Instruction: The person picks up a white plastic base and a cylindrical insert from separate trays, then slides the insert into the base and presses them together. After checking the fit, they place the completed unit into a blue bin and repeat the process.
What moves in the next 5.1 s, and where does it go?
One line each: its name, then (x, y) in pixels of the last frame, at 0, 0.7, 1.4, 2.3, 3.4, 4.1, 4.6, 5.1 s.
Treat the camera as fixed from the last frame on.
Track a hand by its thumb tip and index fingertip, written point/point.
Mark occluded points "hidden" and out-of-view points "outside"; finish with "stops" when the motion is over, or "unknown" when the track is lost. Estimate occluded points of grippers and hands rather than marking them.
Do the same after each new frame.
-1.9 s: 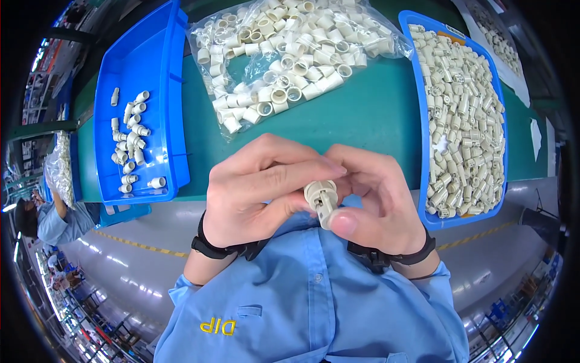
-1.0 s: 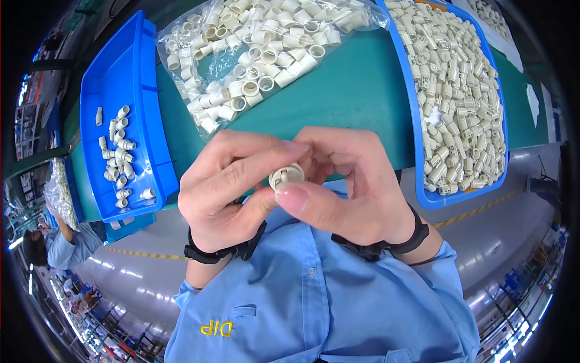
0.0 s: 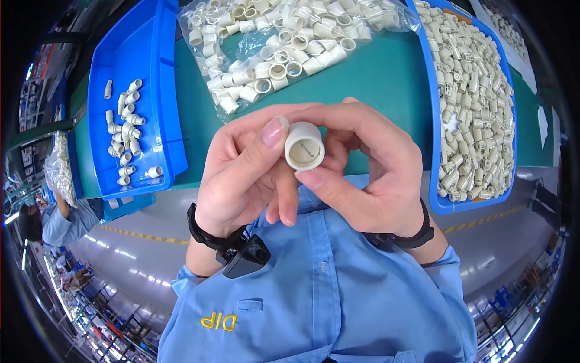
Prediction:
white plastic base and insert assembly: (304, 147) (307, 151) (311, 166) (114, 138) hidden hidden hidden hidden
white plastic base sleeve: hidden hidden hidden hidden hidden (217, 30) (269, 25) (268, 28)
white cylindrical insert: hidden hidden hidden hidden hidden outside (283, 23) (289, 25)
left hand: (267, 114)/(308, 113) (263, 128)/(314, 124) (274, 143)/(319, 118) (101, 148)/(95, 139) (254, 75)/(251, 67) (224, 36)/(223, 17) (274, 36)/(276, 3) (277, 40)/(273, 12)
right hand: (305, 176)/(296, 116) (312, 174)/(304, 123) (318, 191)/(302, 122) (453, 139)/(450, 122) (483, 135)/(485, 122) (287, 8)/outside (284, 30)/(291, 7) (280, 40)/(295, 11)

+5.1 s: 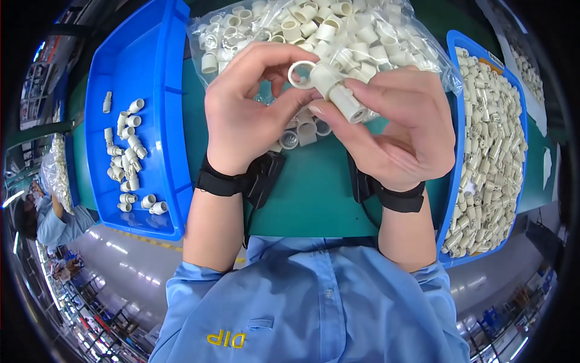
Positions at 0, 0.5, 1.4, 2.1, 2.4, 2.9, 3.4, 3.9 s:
white cylindrical insert: (338, 93) (321, 109) (325, 102) (290, 87) (291, 77) (301, 80) hidden hidden
left hand: (310, 90)/(312, 57) (308, 88)/(298, 52) (311, 83)/(308, 55) (308, 86)/(297, 47) (301, 82)/(289, 44) (325, 93)/(288, 51) (316, 82)/(300, 48) (310, 79)/(309, 46)
right hand: (321, 103)/(353, 82) (312, 112)/(344, 95) (307, 100)/(335, 93) (342, 92)/(354, 82) (377, 75)/(364, 74) (362, 90)/(348, 81) (320, 81)/(305, 82) (347, 66)/(319, 77)

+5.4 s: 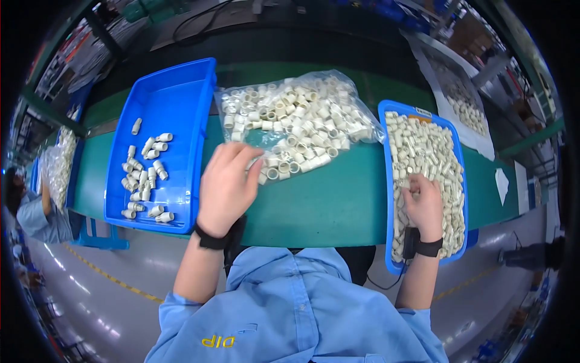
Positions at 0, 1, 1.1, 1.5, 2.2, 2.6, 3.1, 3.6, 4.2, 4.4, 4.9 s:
white plastic base sleeve: hidden hidden hidden (273, 127) (282, 134) (275, 132) (277, 131) (277, 131) (278, 133) (272, 129) (278, 139)
white cylindrical insert: hidden (306, 154) (296, 128) (298, 125) (283, 141) (283, 143) (286, 141) (285, 140) (285, 136) (275, 135) (282, 147)
left hand: (245, 163)/(246, 154) (280, 129)/(278, 114) (277, 128)/(274, 112) (279, 133)/(273, 117) (276, 145)/(287, 127) (273, 138)/(286, 119) (274, 133)/(277, 116) (281, 132)/(281, 115) (269, 135)/(282, 119) (269, 138)/(280, 118) (270, 139)/(286, 123)
right hand: (407, 190)/(412, 177) (314, 163)/(310, 144) (292, 142)/(293, 124) (287, 136)/(298, 115) (275, 151)/(285, 133) (273, 153)/(284, 135) (276, 148)/(289, 132) (276, 144)/(286, 131) (274, 142)/(285, 127) (278, 148)/(290, 128) (273, 151)/(278, 134)

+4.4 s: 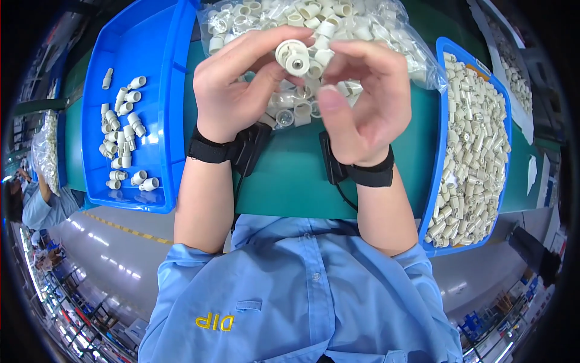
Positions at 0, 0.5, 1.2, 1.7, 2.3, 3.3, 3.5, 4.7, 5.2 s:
white plastic base sleeve: (291, 53) (302, 70) (305, 66) (302, 71) (308, 72) (308, 238) (309, 241) hidden hidden
white cylindrical insert: (296, 62) (308, 84) (315, 65) (309, 74) (317, 74) (351, 222) (350, 224) hidden hidden
left hand: (285, 66)/(306, 34) (287, 67)/(317, 43) (289, 71)/(315, 41) (288, 71)/(314, 44) (296, 73)/(317, 47) (315, 231)/(324, 217) (315, 231)/(322, 218) (259, 95)/(257, 76) (281, 78)/(284, 69)
right hand: (302, 87)/(327, 54) (293, 93)/(301, 61) (321, 61)/(290, 63) (310, 75)/(294, 75) (316, 67)/(300, 72) (355, 224)/(338, 211) (364, 227)/(342, 222) (448, 176)/(453, 161) (471, 174)/(482, 164)

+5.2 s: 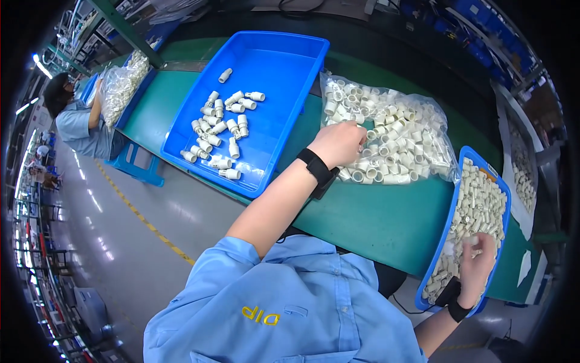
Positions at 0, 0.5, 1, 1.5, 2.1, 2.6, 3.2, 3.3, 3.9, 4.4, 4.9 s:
white plastic base sleeve: hidden (380, 120) (372, 130) (375, 127) (380, 136) (383, 137) (385, 139) stops
white cylindrical insert: (473, 240) (397, 132) (386, 145) (391, 144) (389, 145) (394, 147) (393, 150) stops
left hand: (357, 148)/(360, 142) (376, 112)/(386, 115) (363, 110)/(376, 121) (368, 112)/(380, 118) (374, 142)/(391, 128) (375, 136)/(393, 128) (376, 138)/(396, 132) (376, 139)/(396, 132) (378, 137)/(395, 131) (378, 137)/(393, 130) (377, 143)/(394, 133)
right hand: (466, 245)/(475, 236) (392, 143)/(398, 130) (382, 147)/(392, 138) (383, 150)/(401, 142) (381, 150)/(395, 143) (384, 150)/(402, 144) (382, 150)/(400, 148) (382, 149)/(400, 147) (387, 146)/(401, 153) stops

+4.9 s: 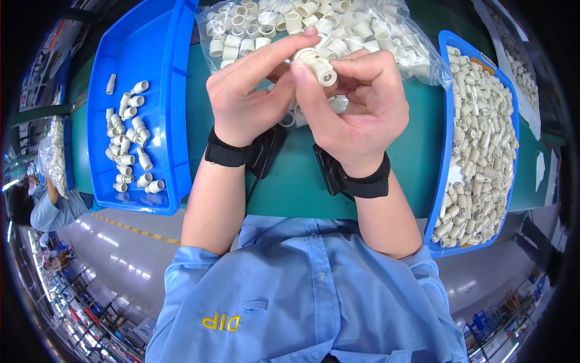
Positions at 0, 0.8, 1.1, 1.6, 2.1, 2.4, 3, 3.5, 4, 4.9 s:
white plastic base sleeve: (304, 59) (299, 56) (292, 73) (239, 228) (133, 150) hidden hidden hidden hidden hidden
white cylindrical insert: (323, 72) (302, 60) (290, 94) (238, 275) (134, 132) hidden hidden hidden hidden hidden
white plastic base sleeve: hidden hidden hidden hidden hidden hidden hidden hidden (315, 44) (288, 45)
white cylindrical insert: hidden hidden hidden hidden hidden hidden hidden (372, 121) (348, 34) (314, 57)
left hand: (293, 65)/(310, 40) (294, 64)/(305, 38) (297, 75)/(299, 41) (299, 221)/(236, 170) (150, 158)/(128, 141) (161, 134)/(156, 125) (276, 76)/(277, 57) (322, 36)/(318, 30) (320, 39)/(307, 40) (289, 51)/(285, 24)
right hand: (300, 73)/(331, 76) (335, 67)/(324, 62) (331, 73)/(321, 68) (339, 80)/(328, 74) (434, 232)/(432, 226) (476, 168)/(480, 160) (463, 162)/(470, 153) (391, 127)/(380, 97) (342, 45)/(345, 34) (313, 71)/(323, 43)

